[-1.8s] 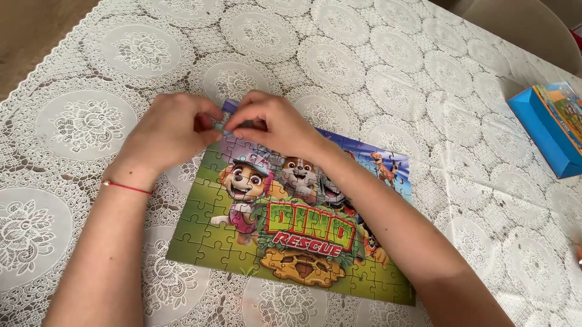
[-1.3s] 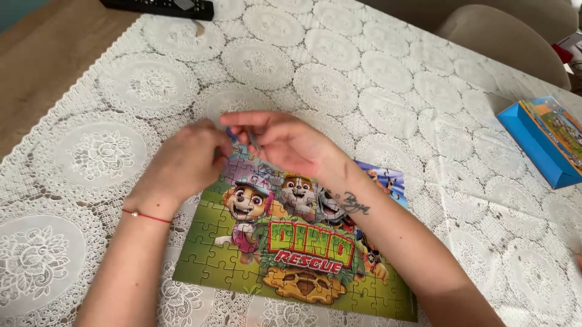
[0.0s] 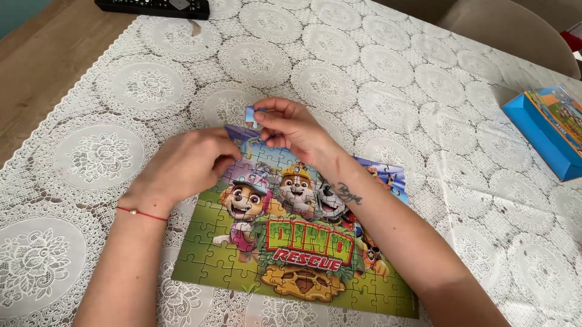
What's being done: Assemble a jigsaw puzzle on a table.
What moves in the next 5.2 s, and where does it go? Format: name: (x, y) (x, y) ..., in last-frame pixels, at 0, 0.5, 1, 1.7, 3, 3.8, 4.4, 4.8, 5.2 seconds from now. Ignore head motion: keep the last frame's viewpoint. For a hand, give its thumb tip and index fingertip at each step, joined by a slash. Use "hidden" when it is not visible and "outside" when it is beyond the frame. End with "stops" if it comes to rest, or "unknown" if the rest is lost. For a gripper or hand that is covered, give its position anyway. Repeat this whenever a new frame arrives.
pale turquoise edge puzzle piece: hidden hidden (234, 151) (226, 151) (225, 111) (250, 116) (235, 137) (223, 148) (222, 152)
blue and lavender edge puzzle piece: (250, 115) (259, 128) (267, 141) (263, 140) (272, 120) (269, 124) (268, 127) (259, 135) (258, 139)
left hand: (227, 165)/(237, 160) (231, 162)/(228, 149) (222, 150)/(222, 135) (221, 166)/(229, 132) (227, 128)/(231, 127) (254, 126)/(256, 131) (214, 142)/(213, 142) (218, 173)/(209, 164) (217, 173)/(207, 163)
right hand: (258, 116)/(254, 110) (250, 121)/(252, 130) (249, 162)/(243, 152) (238, 148)/(236, 147) (244, 126)/(241, 122) (308, 82)/(297, 88) (243, 136)/(241, 137) (233, 148)/(233, 144) (233, 155)/(230, 144)

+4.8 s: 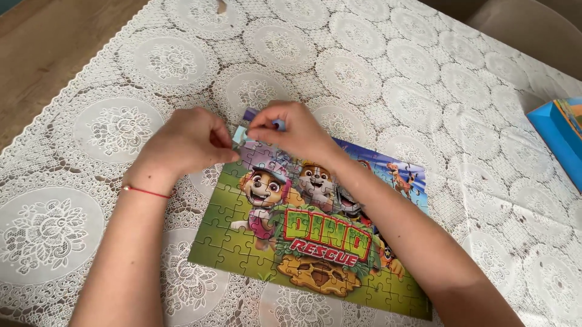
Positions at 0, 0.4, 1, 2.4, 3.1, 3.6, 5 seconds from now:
blue and lavender edge puzzle piece: (278, 124) (277, 128) (286, 121) (255, 112) (246, 127) (245, 128) hidden
left hand: (234, 161)/(225, 151) (233, 161)/(223, 149) (223, 159)/(241, 153) (241, 109)/(240, 91) (231, 130)/(237, 119) (224, 122)/(235, 114) (292, 169)/(290, 135)
right hand: (252, 136)/(251, 132) (251, 144)/(249, 132) (285, 113)/(267, 97) (265, 114)/(260, 114) (253, 132)/(251, 123) (257, 136)/(250, 129) (416, 111)/(405, 105)

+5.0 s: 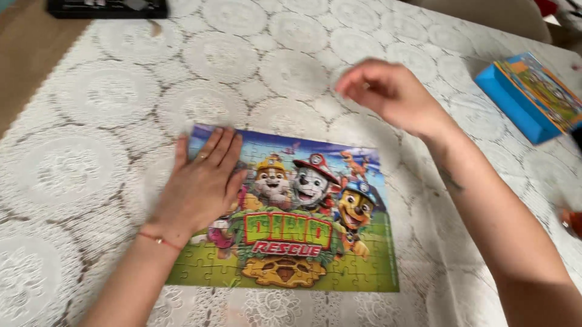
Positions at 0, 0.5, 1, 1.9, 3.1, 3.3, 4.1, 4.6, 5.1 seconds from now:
purple corner puzzle piece: (370, 153) (370, 153) (394, 132) (381, 137) (379, 131) (379, 131) (383, 132) (377, 142) (376, 142)
blue streaked edge puzzle piece: (373, 165) (373, 165) (386, 136) (386, 140) (369, 159) (372, 153) stops
left hand: (243, 171)/(238, 138) (342, 179)/(327, 138) (380, 165)/(375, 126) (372, 187)/(366, 148) (378, 202)/(371, 175) (376, 204)/(370, 173) (393, 220)/(376, 168) stops
right hand: (352, 95)/(340, 91) (380, 149)/(380, 127) (390, 139)/(394, 130) (393, 139)/(392, 135) (371, 154)/(367, 149) (368, 157)/(367, 143) (374, 142)/(374, 127) (374, 146)/(374, 140) (369, 148)/(371, 141)

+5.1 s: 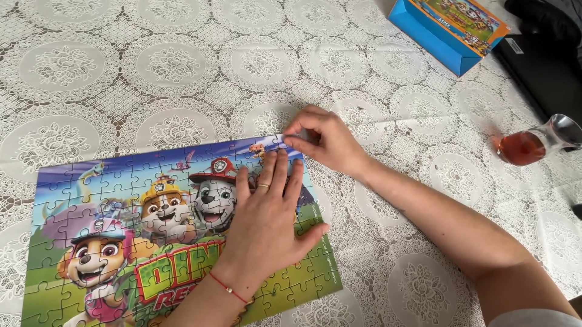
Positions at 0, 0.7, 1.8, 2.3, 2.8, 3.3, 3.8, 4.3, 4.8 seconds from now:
left hand: (326, 226)/(292, 166) (325, 226)/(292, 168) outside outside/(215, 296) (181, 325)/(135, 267) outside/(143, 267) outside/(110, 271) (232, 299)/(171, 242) (161, 265)/(159, 243)
right hand: (288, 144)/(288, 135) (289, 145)/(285, 139) (285, 145)/(280, 142) (302, 217)/(282, 229) (276, 231)/(285, 223) (289, 307)/(270, 296) (274, 319)/(236, 292) (274, 319)/(229, 294) (275, 322)/(229, 296)

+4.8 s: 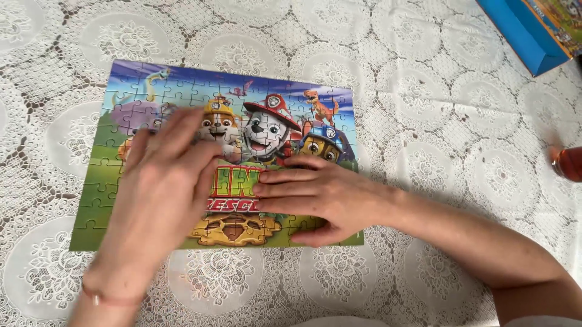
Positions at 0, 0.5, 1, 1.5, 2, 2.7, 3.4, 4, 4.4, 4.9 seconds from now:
left hand: (209, 162)/(211, 144) (227, 155)/(226, 144) (220, 149)/(226, 140) (218, 148)/(224, 134) (208, 158)/(222, 142) (236, 169)/(245, 132) (275, 187)/(270, 155) (273, 188)/(269, 156) (278, 193)/(273, 154) (250, 139)/(252, 131)
right hand: (293, 243)/(260, 206) (287, 222)/(266, 196) (261, 188)/(235, 157) (257, 170)/(245, 139) (258, 187)/(232, 154) (288, 139)/(274, 113) (318, 147)/(298, 146) (297, 153)/(269, 139) (304, 140)/(282, 122) (313, 122)/(291, 105)

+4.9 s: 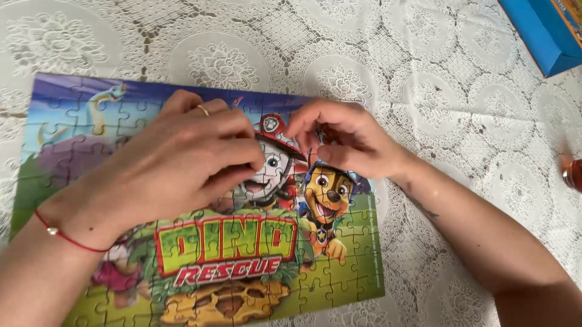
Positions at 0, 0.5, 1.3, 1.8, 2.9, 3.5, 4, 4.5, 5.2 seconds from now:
left hand: (242, 179)/(244, 170) (232, 192)/(254, 186) (237, 190)/(244, 169) (231, 190)/(242, 172) (231, 191)/(237, 176) (281, 238)/(266, 121) (280, 236)/(265, 122) (279, 233)/(265, 120) (278, 242)/(262, 101)
right hand: (319, 154)/(293, 135) (319, 158)/(294, 143) (311, 180)/(296, 170) (314, 183)/(288, 175) (310, 182)/(294, 169) (295, 209)/(280, 168) (286, 209)/(271, 171) (287, 204)/(272, 176) (299, 195)/(274, 173)

